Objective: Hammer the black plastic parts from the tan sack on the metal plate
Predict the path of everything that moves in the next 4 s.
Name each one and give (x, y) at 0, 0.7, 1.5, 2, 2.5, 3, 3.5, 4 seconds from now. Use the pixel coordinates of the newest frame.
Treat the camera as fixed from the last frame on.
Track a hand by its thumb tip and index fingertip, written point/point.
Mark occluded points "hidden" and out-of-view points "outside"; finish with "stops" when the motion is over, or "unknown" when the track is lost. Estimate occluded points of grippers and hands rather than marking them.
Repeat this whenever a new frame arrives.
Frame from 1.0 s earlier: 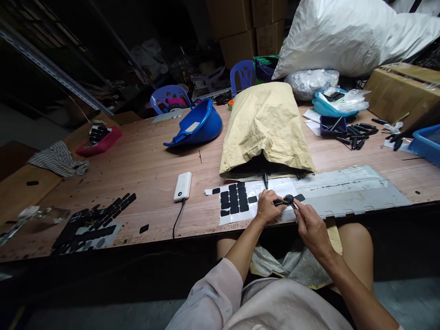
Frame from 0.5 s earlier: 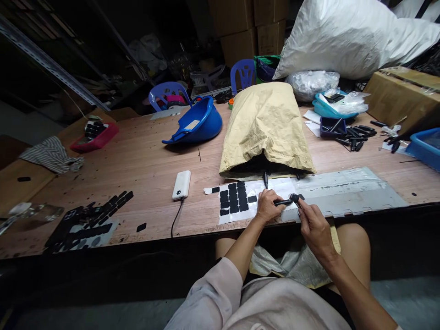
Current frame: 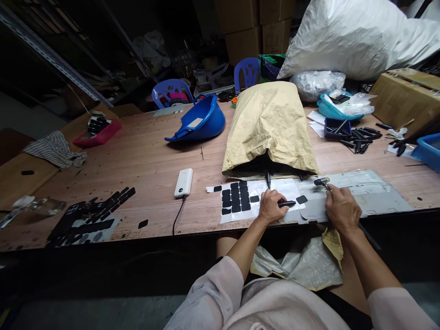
small hammer: (326, 187) (323, 181) (323, 181) (322, 182) (323, 182) (305, 202) (299, 207) (321, 194)
black plastic part: (287, 204) (302, 233) hidden hidden hidden hidden hidden hidden
black plastic part: (268, 180) (268, 180) (268, 180) (270, 180) (289, 202) stops
left hand: (286, 208)/(286, 203) (298, 236)/(301, 232) (300, 231)/(301, 233) (271, 185)/(271, 184) (288, 206)/(289, 202) (288, 208)/(289, 204) stops
right hand: (327, 191)/(326, 185) (326, 186)/(326, 181) (326, 186)/(327, 181) (325, 186)/(326, 181) (326, 185)/(326, 181) (308, 207)/(303, 200) (302, 213)/(297, 204) (322, 199)/(320, 191)

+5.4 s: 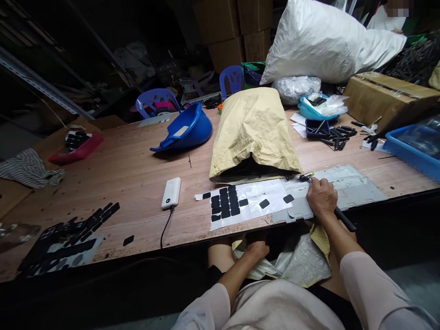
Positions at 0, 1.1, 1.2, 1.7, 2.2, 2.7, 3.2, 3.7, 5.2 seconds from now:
small hammer: (309, 180) (309, 181) (309, 181) (314, 181) (281, 206) (285, 204) (308, 190) (304, 182) (307, 179)
right hand: (311, 185)/(312, 180) (311, 185)/(312, 180) (311, 185)/(312, 180) (313, 185)/(312, 179) (283, 210)/(279, 203) (288, 208)/(284, 201) (309, 194)/(308, 188) (308, 186)/(307, 181) (308, 182)/(309, 178)

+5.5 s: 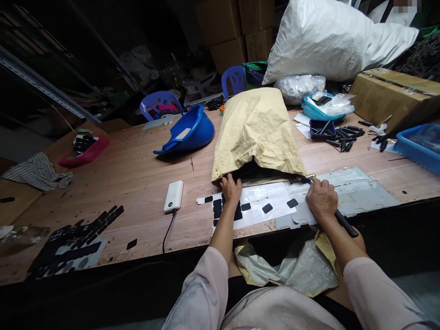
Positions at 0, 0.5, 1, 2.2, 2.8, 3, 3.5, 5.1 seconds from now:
small hammer: (311, 182) (311, 182) (311, 182) (296, 206) (284, 209) (290, 205) (318, 188) (316, 186)
black plastic part: hidden hidden (239, 186) (275, 207) (274, 207) (276, 207) (277, 207) hidden
left hand: (237, 180)/(233, 177) (243, 185)/(237, 180) (239, 191)/(240, 190) (276, 210)/(276, 206) stops
right hand: (313, 185)/(314, 181) (312, 185)/(314, 181) (312, 185)/(314, 181) (299, 210)/(294, 202) (289, 216)/(283, 204) (293, 213)/(287, 201) (320, 193)/(318, 186) (317, 190)/(318, 184)

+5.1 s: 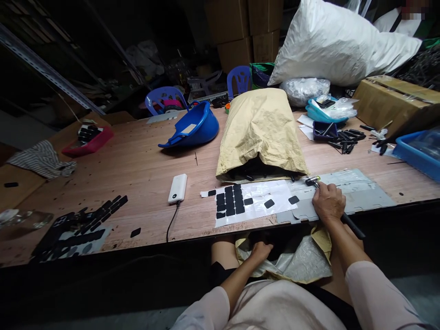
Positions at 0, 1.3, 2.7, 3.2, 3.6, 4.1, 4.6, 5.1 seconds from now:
small hammer: (317, 185) (315, 185) (288, 207) (308, 196) (325, 181) (318, 176) stops
right hand: (318, 189)/(319, 184) (318, 189)/(318, 184) (297, 220)/(289, 206) (314, 207)/(311, 196) (328, 188)/(329, 184) (321, 182)/(321, 179) stops

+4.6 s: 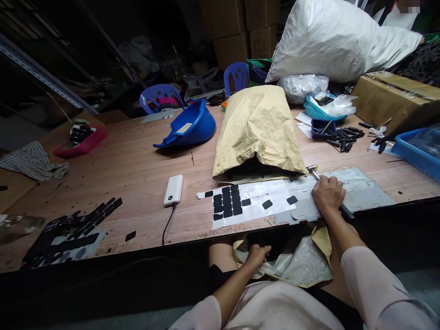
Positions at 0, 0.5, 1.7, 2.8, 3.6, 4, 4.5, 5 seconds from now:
small hammer: (316, 175) (316, 174) (315, 176) (289, 211) (301, 203) (323, 184) (313, 173) (313, 175)
left hand: (274, 246)/(269, 255) (271, 223)/(269, 227) (276, 209)/(276, 204) (278, 209)/(279, 203) (278, 208)/(279, 204) (278, 208)/(279, 204) (279, 209)/(279, 206) (271, 247)/(271, 252)
right hand: (319, 183)/(319, 178) (319, 182)/(320, 179) (318, 182)/(319, 179) (294, 220)/(289, 210) (306, 213)/(302, 200) (327, 190)/(324, 184) (317, 181)/(314, 175) (318, 180)/(316, 177)

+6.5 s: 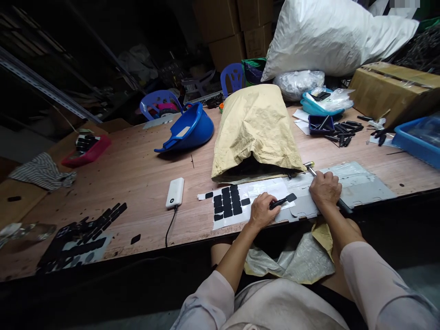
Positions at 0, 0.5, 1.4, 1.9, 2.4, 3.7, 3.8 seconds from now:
small hammer: (312, 171) (314, 171) (287, 208) (290, 208) (323, 178) (316, 173) (316, 173)
left hand: (277, 207)/(276, 204) (279, 208)/(277, 203) (278, 207)/(280, 202) (278, 206)/(280, 201) (279, 208)/(280, 202) (273, 245)/(273, 247) (283, 250)/(284, 248)
right hand: (316, 177)/(316, 175) (318, 177)/(318, 177) (295, 221)/(286, 207) (299, 219)/(292, 207) (327, 185)/(325, 181) (320, 180)/(320, 175) (320, 178)/(320, 175)

